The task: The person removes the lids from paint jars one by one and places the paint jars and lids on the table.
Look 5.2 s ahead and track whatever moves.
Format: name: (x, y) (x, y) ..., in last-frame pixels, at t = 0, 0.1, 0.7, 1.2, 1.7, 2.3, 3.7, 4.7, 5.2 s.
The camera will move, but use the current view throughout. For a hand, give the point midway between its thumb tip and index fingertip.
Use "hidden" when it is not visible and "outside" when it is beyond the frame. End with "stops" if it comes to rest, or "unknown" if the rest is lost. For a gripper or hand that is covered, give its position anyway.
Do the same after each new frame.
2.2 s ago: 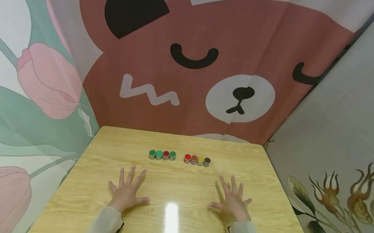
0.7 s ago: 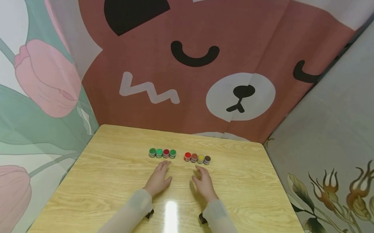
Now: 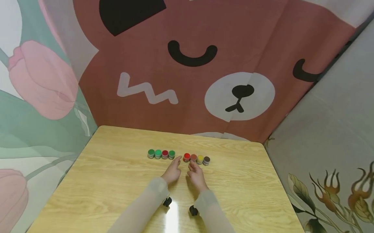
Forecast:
red paint jar: (186, 159) (186, 159) (186, 159) (186, 163) (185, 172) (186, 176) stops
red paint jar lid: (187, 156) (187, 156) (187, 156) (186, 160) (185, 169) (186, 173) stops
left hand: (181, 163) (181, 163) (183, 161) (183, 164) (183, 172) (185, 176) stops
right hand: (191, 166) (191, 166) (190, 165) (191, 167) (190, 174) stops

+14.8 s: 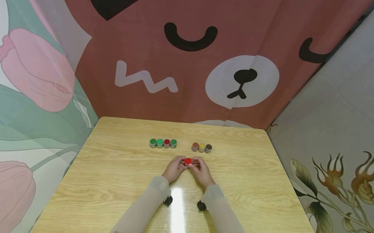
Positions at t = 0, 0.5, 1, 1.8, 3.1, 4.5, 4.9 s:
red paint jar lid: (188, 161) (188, 160) (187, 160) (188, 160) (187, 161) (198, 165) (194, 173)
right hand: (191, 162) (190, 162) (191, 161) (194, 161) (188, 164) (201, 161) (197, 170)

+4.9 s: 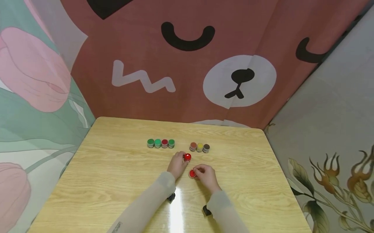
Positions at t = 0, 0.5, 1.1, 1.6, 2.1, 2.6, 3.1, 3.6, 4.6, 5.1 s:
red paint jar: (187, 158) (186, 152) (186, 148) stops
red paint jar lid: (192, 173) (188, 175) (185, 173) stops
left hand: (188, 158) (187, 153) (187, 149) (186, 147) (184, 149) (190, 152) stops
right hand: (195, 170) (191, 172) (189, 171) (189, 172) (189, 171) (196, 160) (198, 155) stops

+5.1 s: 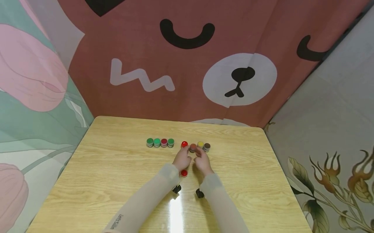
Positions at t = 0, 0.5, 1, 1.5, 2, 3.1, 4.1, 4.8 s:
reddish-brown paint jar: (193, 148) (193, 156) stops

